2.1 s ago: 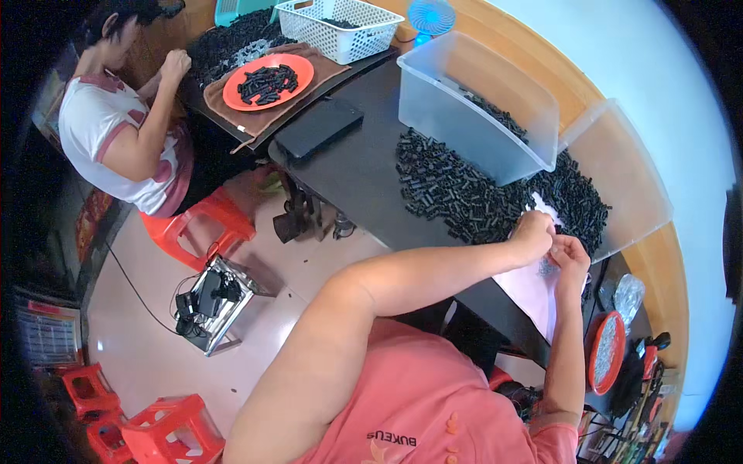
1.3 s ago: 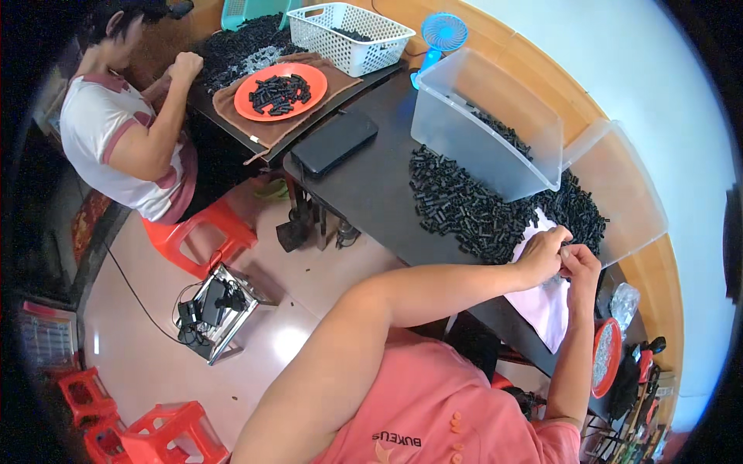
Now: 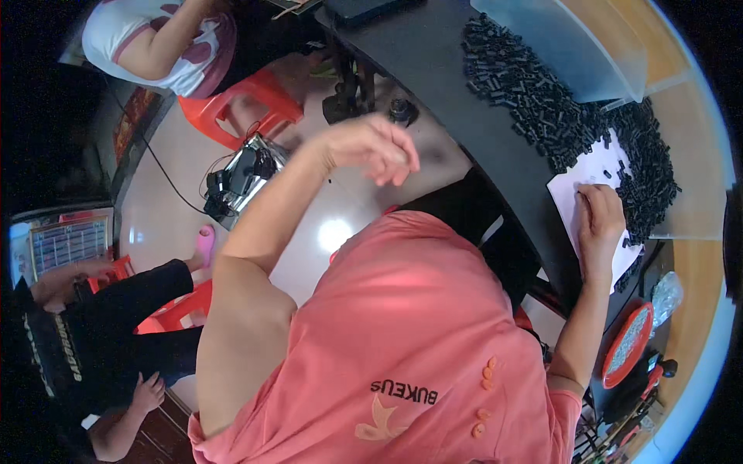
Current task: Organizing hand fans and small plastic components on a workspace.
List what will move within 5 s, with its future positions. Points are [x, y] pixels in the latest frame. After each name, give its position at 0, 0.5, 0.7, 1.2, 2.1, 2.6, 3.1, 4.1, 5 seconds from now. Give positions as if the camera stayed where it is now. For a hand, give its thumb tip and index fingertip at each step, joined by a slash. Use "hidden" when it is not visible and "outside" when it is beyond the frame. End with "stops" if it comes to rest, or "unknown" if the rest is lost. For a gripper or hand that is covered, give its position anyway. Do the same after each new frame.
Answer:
left hand: [405, 160]/[412, 168] [432, 165]/[430, 168] [448, 171]/[446, 168] [458, 188]/[459, 182] [486, 205]/[496, 198] [467, 175]/[466, 166] [481, 215]/[487, 207] [413, 185]/[413, 164] [358, 175]/[320, 149]
right hand: [585, 198]/[585, 191] [582, 213]/[582, 203] [586, 222]/[586, 211] [583, 217]/[582, 206] [579, 227]/[583, 205] [578, 215]/[584, 203] [580, 213]/[582, 203] [465, 255]/[463, 248] [425, 154]/[421, 149]

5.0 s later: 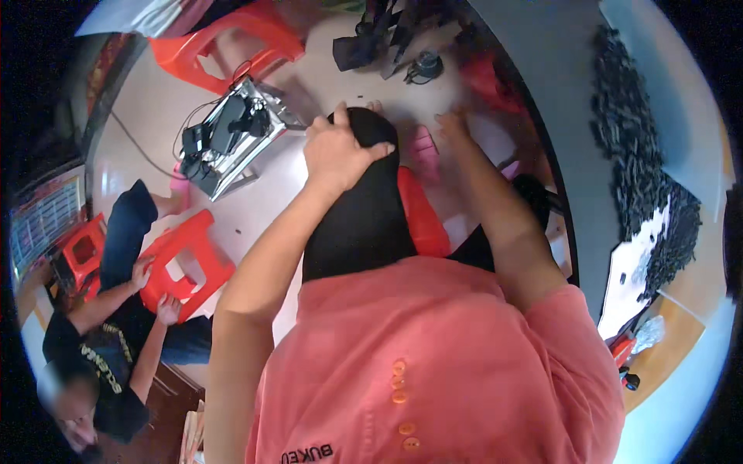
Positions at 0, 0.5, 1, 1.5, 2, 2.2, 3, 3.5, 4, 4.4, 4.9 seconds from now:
red tote bag: [490, 79] [490, 79] [514, 92] [485, 124] [442, 143] [376, 195] [315, 259] [274, 253] [290, 280] [295, 282] [274, 292]
orange plastic bag: hidden hidden hidden hidden hidden hidden hidden [293, 239] [336, 131] [325, 160] [346, 179]
left hand: [384, 149]/[336, 107] [373, 156]/[326, 108] [373, 157]/[329, 102] [373, 147]/[328, 102] [335, 133]/[295, 114] [262, 153]/[239, 136] [290, 286]/[280, 279] [240, 289]/[240, 277] [320, 142]/[326, 106] [317, 129]/[328, 125] [339, 187]/[330, 151]
right hand: [447, 117]/[443, 111] [469, 85]/[468, 83] [493, 80]/[494, 80] [521, 127]/[527, 126] [488, 143]/[490, 135] [389, 215]/[385, 202] [345, 351]/[335, 348] [378, 296]/[376, 285] [395, 325]/[399, 324] [405, 319]/[406, 323] [390, 331]/[398, 327]

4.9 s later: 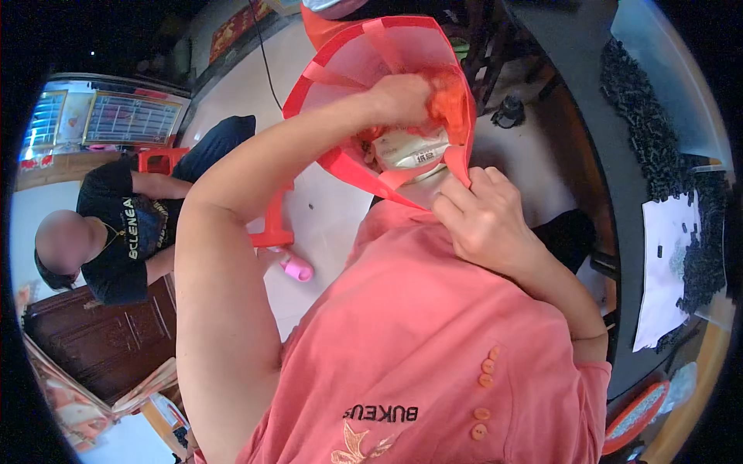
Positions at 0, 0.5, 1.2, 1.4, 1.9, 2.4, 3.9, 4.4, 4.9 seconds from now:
red tote bag: [381, 116] [393, 117] [400, 113] [408, 140] [470, 128] [515, 123] [564, 171] [567, 178] [567, 178]
orange plastic bag: [441, 104] [426, 81] [420, 73] [392, 49] [430, 5] outside [313, 108] [338, 109] [360, 122]
blue handheld fan: hidden hidden hidden [477, 79] outside outside [369, 104] [386, 128] [404, 156]
left hand: [432, 122]/[431, 104] [422, 76]/[435, 63] [396, 57]/[420, 43] outside unknown
right hand: [446, 214]/[454, 210] [458, 201]/[462, 201] [462, 191]/[467, 192] [461, 168]/[470, 166] [523, 156]/[535, 158] [565, 185]/[573, 187] [567, 181]/[565, 179] [389, 139]/[375, 104] [440, 142]/[442, 108]

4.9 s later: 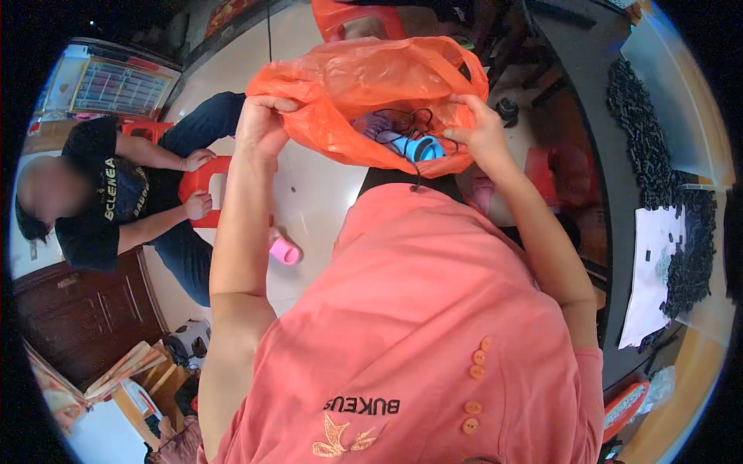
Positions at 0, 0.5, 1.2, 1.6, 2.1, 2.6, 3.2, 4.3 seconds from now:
orange plastic bag: [371, 102] [379, 76] [419, 113] [404, 121] [426, 150] [444, 152] [446, 146] [425, 152]
blue handheld fan: [409, 143] [428, 134] [448, 144] [464, 193] [445, 173] [448, 165] [442, 148] [422, 160]
left hand: [290, 103]/[297, 71] [271, 46]/[284, 29] [308, 75]/[316, 57] [431, 195]/[446, 174] [409, 152]/[402, 132] [412, 129]/[406, 109] [414, 99]/[418, 97] [390, 134]/[400, 116]
right hand: [445, 134]/[450, 101] [448, 106]/[450, 87] [490, 158]/[488, 146] [475, 175]/[477, 160] [464, 184]/[471, 168] [457, 168]/[462, 147] [463, 145]/[474, 136] [458, 126]/[464, 118]

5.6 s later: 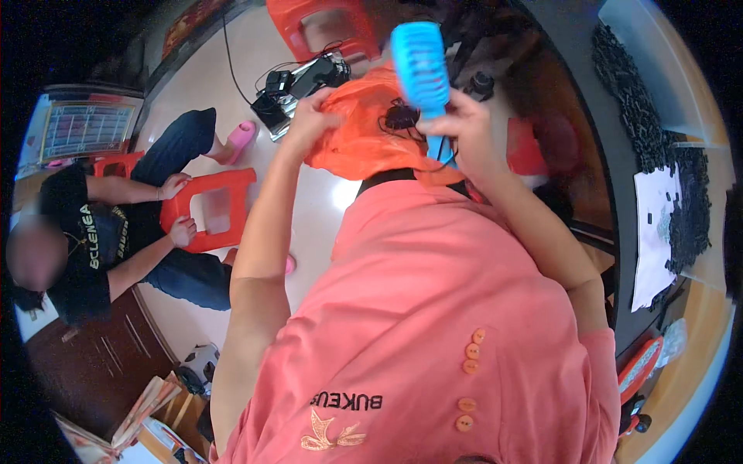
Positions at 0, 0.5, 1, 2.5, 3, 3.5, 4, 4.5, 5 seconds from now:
orange plastic bag: [371, 130] [381, 131] [401, 128] [397, 129] [403, 125] [414, 123] [446, 114] [642, 156] [650, 183]
blue handheld fan: [427, 90] [483, 110] [463, 107] [538, 42] outside [579, 7] stops
left hand: [346, 116]/[349, 98] [325, 124]/[326, 108] [416, 153]/[399, 123] [387, 156]/[394, 119] [392, 154]/[403, 116] [411, 171]/[416, 131] [411, 129]/[434, 105] [631, 72]/[632, 42] unknown
right hand: [425, 124]/[420, 101] [454, 129]/[462, 117] [439, 130]/[433, 119] [534, 47]/[511, 58] outside/[582, 1] outside/[587, 3] [490, 113]/[492, 28] [703, 185]/[708, 160] [699, 234]/[705, 197]

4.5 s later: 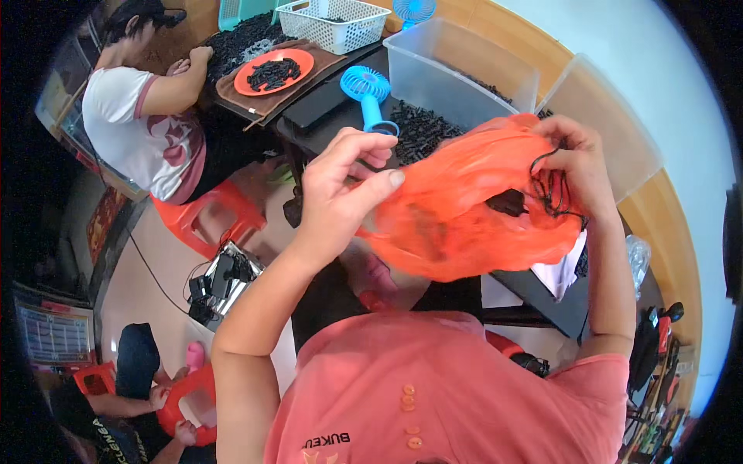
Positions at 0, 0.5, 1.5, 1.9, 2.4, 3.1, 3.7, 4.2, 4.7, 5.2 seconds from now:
orange plastic bag: [476, 203] [510, 199] [507, 195] [498, 189] stops
blue handheld fan: [412, 14] [412, 14] [414, 22] outside outside outside outside [369, 2] [329, 5] [398, 42]
black charging cable: hidden hidden hidden [403, 2] [402, 8] [397, 10] [403, 7] [393, 10] [383, 23] hidden
left hand: [405, 182]/[398, 148] [389, 63]/[386, 58] [419, 39]/[413, 30] [397, 6]/outside [393, 16]/[393, 7] [386, 21]/[385, 9] [398, 18]/[392, 8] [369, 16]/[369, 11] [341, 25]/[347, 10] [385, 3]/outside
right hand: [542, 169]/[533, 145] [574, 194]/[564, 156] [572, 152]/[571, 141] [507, 69]/[504, 65] [396, 6]/[391, 8] [390, 5]/[393, 5] [394, 2]/outside [402, 11]/[405, 9] [396, 38]/[392, 33] [419, 14]/[408, 5]

